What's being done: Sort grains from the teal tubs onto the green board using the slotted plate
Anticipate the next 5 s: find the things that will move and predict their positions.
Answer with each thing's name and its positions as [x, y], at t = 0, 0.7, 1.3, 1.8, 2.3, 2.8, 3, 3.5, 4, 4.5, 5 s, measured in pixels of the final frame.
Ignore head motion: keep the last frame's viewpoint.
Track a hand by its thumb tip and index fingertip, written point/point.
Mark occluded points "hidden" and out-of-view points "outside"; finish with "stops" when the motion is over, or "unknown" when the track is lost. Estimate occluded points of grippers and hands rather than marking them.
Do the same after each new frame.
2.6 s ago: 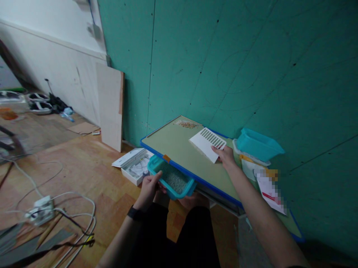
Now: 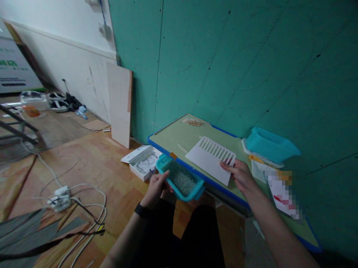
white slotted plate: [211, 159] [207, 158] [205, 157] [211, 163] [216, 168] [225, 164] [218, 160] [196, 155] [199, 150] [193, 152] [220, 153]

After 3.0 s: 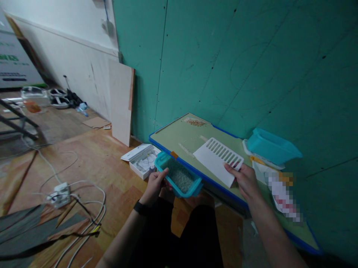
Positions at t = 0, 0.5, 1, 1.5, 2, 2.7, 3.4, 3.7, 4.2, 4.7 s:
white slotted plate: [219, 160] [197, 154] [200, 149] [194, 152] [221, 154] [196, 149] [199, 147] [205, 140] [190, 144] [193, 146]
right hand: [224, 164]/[226, 163] [205, 157]/[207, 157] [205, 152]/[207, 152] [202, 154]/[204, 155] [226, 157]/[229, 155] [203, 152]/[206, 152] [206, 151]/[208, 151] [208, 144]/[212, 145] [196, 148]/[200, 147] [198, 150]/[202, 151]

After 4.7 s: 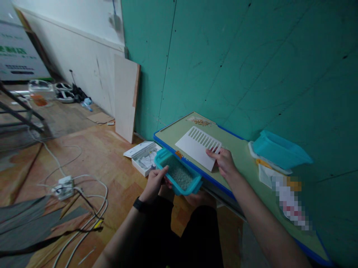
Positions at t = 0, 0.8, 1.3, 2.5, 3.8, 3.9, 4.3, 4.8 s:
white slotted plate: [199, 147] [197, 153] [238, 151] [260, 171] [224, 141] [222, 140] [214, 138] [218, 135]
right hand: [204, 151]/[207, 151] [204, 155]/[206, 156] [242, 157]/[244, 154] [268, 179]/[270, 188] [228, 148]/[230, 150] [227, 146]/[229, 148] [219, 143]/[220, 142] [223, 141]/[224, 142]

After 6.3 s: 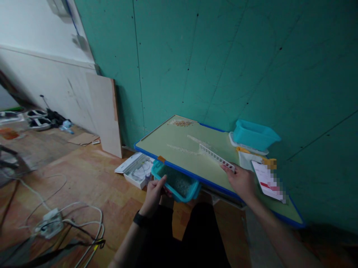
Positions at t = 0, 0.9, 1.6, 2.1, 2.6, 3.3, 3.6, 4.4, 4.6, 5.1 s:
white slotted plate: [217, 159] hidden hidden [211, 157] [208, 158] [202, 156] [209, 152] [189, 157] [199, 147] [192, 150]
teal tub with grains: [176, 182] [175, 182] [182, 187] [178, 182] [177, 182] [174, 182] [169, 178] [165, 177] stops
left hand: [167, 176]/[168, 191] [162, 176]/[164, 192] [169, 181]/[169, 194] [170, 177]/[172, 192] [169, 177]/[170, 192] [165, 177]/[168, 192] [161, 175]/[164, 190] [157, 172]/[160, 187] stops

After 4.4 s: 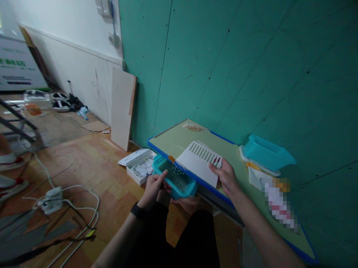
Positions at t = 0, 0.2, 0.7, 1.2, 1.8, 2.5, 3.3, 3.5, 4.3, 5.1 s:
white slotted plate: [200, 162] [211, 154] [203, 156] [196, 161] [193, 147] [190, 155] [229, 153] [244, 155] [216, 146] [210, 138]
right hand: [209, 163]/[213, 158] [217, 157]/[221, 154] [210, 158]/[214, 154] [205, 161]/[208, 157] [201, 149]/[205, 147] [198, 157]/[202, 153] [234, 158]/[237, 155] [247, 158]/[251, 159] [221, 151]/[221, 156] [215, 143]/[215, 147]

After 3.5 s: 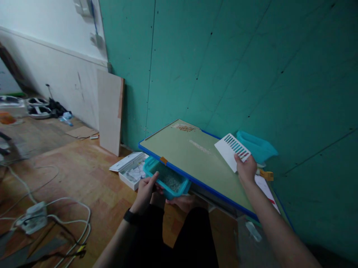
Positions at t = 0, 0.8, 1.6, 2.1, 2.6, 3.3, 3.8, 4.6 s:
white slotted plate: [233, 151] [207, 144] [201, 137] [192, 143] [201, 149] [216, 160] [202, 156] [200, 161]
left hand: [159, 173]/[160, 187] [161, 174]/[161, 189] [160, 175]/[161, 189] [161, 174]/[161, 190] [162, 176]/[163, 191] stops
right hand: [235, 154]/[239, 154] [211, 149]/[212, 153] [205, 142]/[206, 146] [198, 146]/[198, 147] unknown

